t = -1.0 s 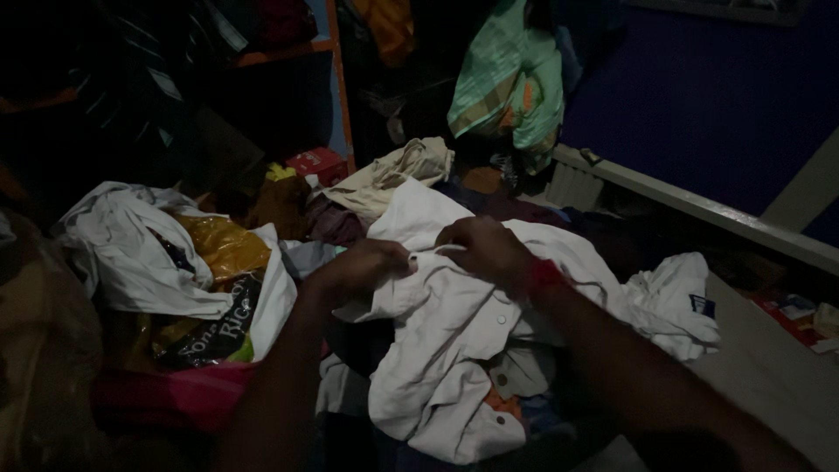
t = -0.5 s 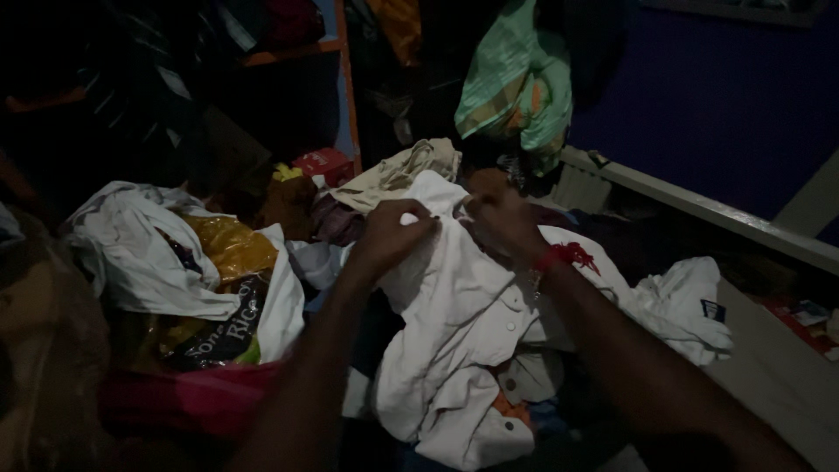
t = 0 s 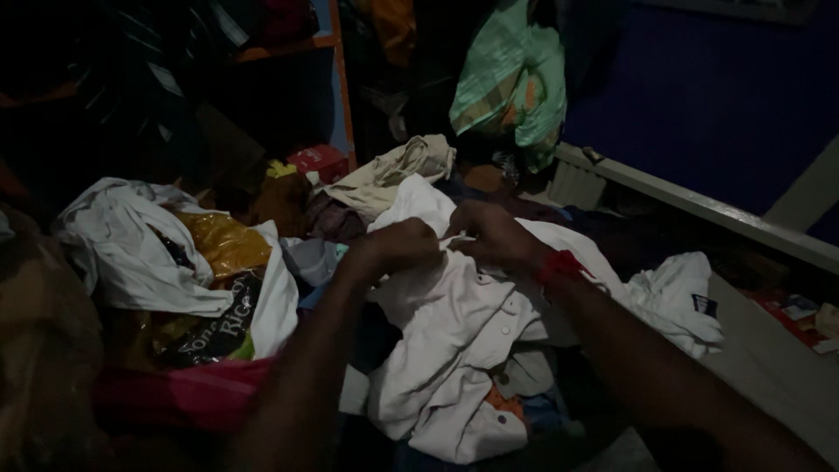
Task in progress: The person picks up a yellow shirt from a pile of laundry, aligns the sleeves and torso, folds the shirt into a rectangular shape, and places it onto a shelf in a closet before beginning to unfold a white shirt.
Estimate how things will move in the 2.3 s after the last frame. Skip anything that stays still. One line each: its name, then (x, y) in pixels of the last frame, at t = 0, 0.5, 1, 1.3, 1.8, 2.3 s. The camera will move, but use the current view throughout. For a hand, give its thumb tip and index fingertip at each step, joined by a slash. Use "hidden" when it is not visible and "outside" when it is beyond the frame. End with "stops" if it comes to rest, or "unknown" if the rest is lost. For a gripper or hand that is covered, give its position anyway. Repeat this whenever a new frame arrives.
left hand: (443, 260)/(433, 258) (435, 238)/(424, 239) (437, 244)/(430, 244) (437, 238)/(431, 240) (431, 246)/(422, 254) (440, 244)/(426, 247)
right hand: (450, 246)/(450, 236) (449, 230)/(447, 209) (453, 220)/(456, 218) (450, 226)/(451, 206) (454, 245)/(464, 246) (450, 249)/(464, 268)

